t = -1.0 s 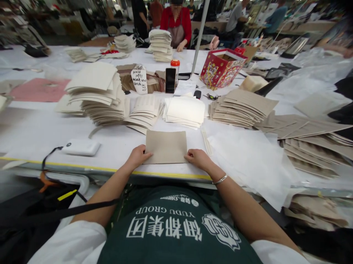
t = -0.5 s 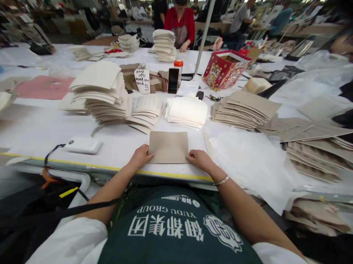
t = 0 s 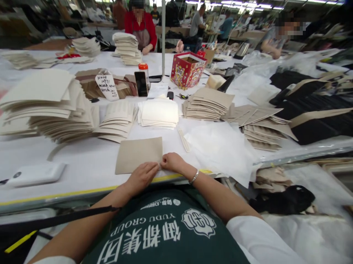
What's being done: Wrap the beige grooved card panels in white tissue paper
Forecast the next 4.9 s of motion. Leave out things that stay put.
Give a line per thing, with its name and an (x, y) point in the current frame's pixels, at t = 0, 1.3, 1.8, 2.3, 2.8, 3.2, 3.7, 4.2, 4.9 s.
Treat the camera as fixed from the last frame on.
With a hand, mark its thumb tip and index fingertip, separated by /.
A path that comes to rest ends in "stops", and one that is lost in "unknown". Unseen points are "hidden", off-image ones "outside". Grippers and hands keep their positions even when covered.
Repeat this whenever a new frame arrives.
left hand: (151, 172)/(158, 166) (163, 164)/(162, 164) (162, 163)/(161, 163) (153, 165)/(157, 162) (138, 180)/(145, 173) (130, 182)/(134, 176) (122, 172)/(124, 170) (138, 168)/(131, 166) (145, 166)/(137, 160)
right hand: (163, 163)/(165, 165) (165, 149)/(164, 148) (166, 142)/(164, 144) (165, 142)/(165, 137) (150, 176)/(146, 174) (158, 177)/(150, 175) (157, 169)/(151, 166) (154, 168)/(159, 163) (152, 162)/(158, 156)

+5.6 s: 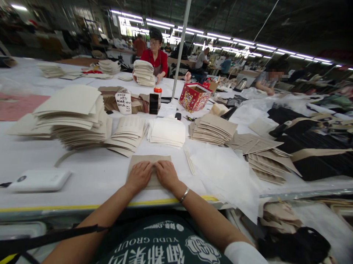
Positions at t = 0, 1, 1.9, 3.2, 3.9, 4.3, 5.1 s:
translucent white paper sheet: hidden hidden hidden hidden (200, 152) (215, 155) (218, 145)
left hand: (149, 171)/(150, 167) (152, 166)/(153, 160) (144, 165)/(144, 160) (150, 178)/(148, 163) (151, 176)/(148, 162) (147, 176)/(149, 167) (149, 175)/(147, 161)
right hand: (158, 169)/(157, 166) (155, 163)/(155, 161) (173, 175)/(169, 168) (186, 152)/(186, 152) (195, 149)/(197, 143) (204, 147)/(202, 147) (232, 156)/(231, 160)

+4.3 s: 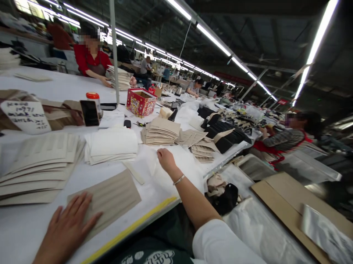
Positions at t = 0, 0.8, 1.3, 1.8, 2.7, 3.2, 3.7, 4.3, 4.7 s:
beige grooved card panel: (108, 201) (108, 201) (108, 201) (108, 201) (108, 201) (108, 201) (104, 208) stops
cream flat creasing stick: (133, 172) (133, 172) (133, 172) (132, 175) (131, 162) (138, 179) (134, 195) (104, 219) (98, 219)
translucent white paper sheet: (168, 160) (169, 149) (165, 160) hidden hidden hidden hidden hidden hidden
left hand: (90, 220)/(95, 204) (94, 216)/(89, 197) (98, 217)/(93, 198) unknown
right hand: (157, 155)/(156, 155) (181, 156)/(181, 160) (142, 172)/(144, 166) (139, 178)/(140, 178) (128, 165)/(130, 168) (135, 184)/(133, 187) (130, 197)/(130, 203) (93, 226)/(93, 227) (90, 224)/(88, 227)

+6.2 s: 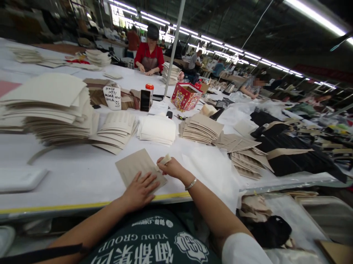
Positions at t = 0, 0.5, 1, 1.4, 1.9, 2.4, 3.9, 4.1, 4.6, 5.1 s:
beige grooved card panel: (140, 172) (144, 176) (143, 177) (143, 178) (143, 178) (143, 178) (139, 179) (140, 177) (141, 174) (144, 173)
cream flat creasing stick: (165, 160) (168, 173) (161, 178) (158, 168) (159, 185) (155, 178) (145, 162) (141, 162) (141, 180) (161, 184)
left hand: (153, 196)/(159, 183) (144, 192)/(144, 171) (143, 190)/(141, 168) (143, 190)/(141, 168) (143, 191)/(142, 168) (144, 193)/(139, 166) (131, 200)/(133, 168) (132, 197)/(131, 167) (131, 196)/(130, 167) (123, 171)/(129, 162)
right hand: (158, 164)/(156, 165) (161, 175)/(160, 179) (155, 175)/(154, 180) (152, 166)/(150, 167) (152, 182)/(150, 188) (147, 177)/(148, 180) (138, 166)/(135, 171) (136, 168)/(135, 171) (134, 182)/(134, 186) unknown

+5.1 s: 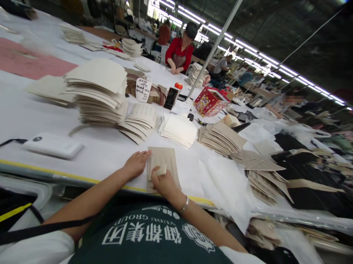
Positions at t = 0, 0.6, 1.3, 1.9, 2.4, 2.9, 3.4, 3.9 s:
beige grooved card panel: (163, 167) (165, 173) (169, 164) (232, 128) (232, 134) stops
cream flat creasing stick: (178, 182) (197, 191) (196, 164) (200, 154) (203, 148) (192, 148) (195, 146) (199, 156)
cream slotted card panel: (143, 114) (143, 114) (143, 114) (143, 114) (143, 114) (141, 113) (161, 157) (156, 168)
left hand: (144, 161)/(150, 153) (159, 187)/(161, 178) (169, 174)/(181, 175) unknown

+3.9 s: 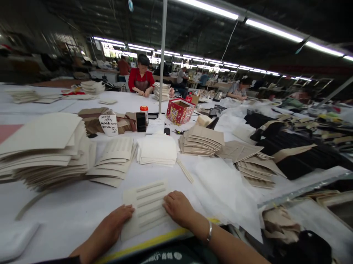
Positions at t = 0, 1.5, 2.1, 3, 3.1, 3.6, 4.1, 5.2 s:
cream slotted card panel: (146, 207) (140, 222) stops
white rectangular paper sheet: (158, 147) (166, 186) (171, 205) (171, 208) (172, 208) (172, 207) (174, 209) (177, 214)
left hand: (123, 218)/(133, 212) (150, 199)/(154, 189) (147, 219)/(150, 208) (149, 218)/(153, 210) (150, 217)/(153, 210) (150, 216)/(154, 213) (150, 215)/(154, 211) (155, 222)/(155, 226)
right hand: (165, 201)/(164, 199) (166, 202)/(163, 201) (149, 228)/(148, 231) (152, 222)/(148, 227) (150, 223)/(147, 227) (152, 221)/(149, 226) (152, 220)/(150, 227) (157, 219)/(156, 224)

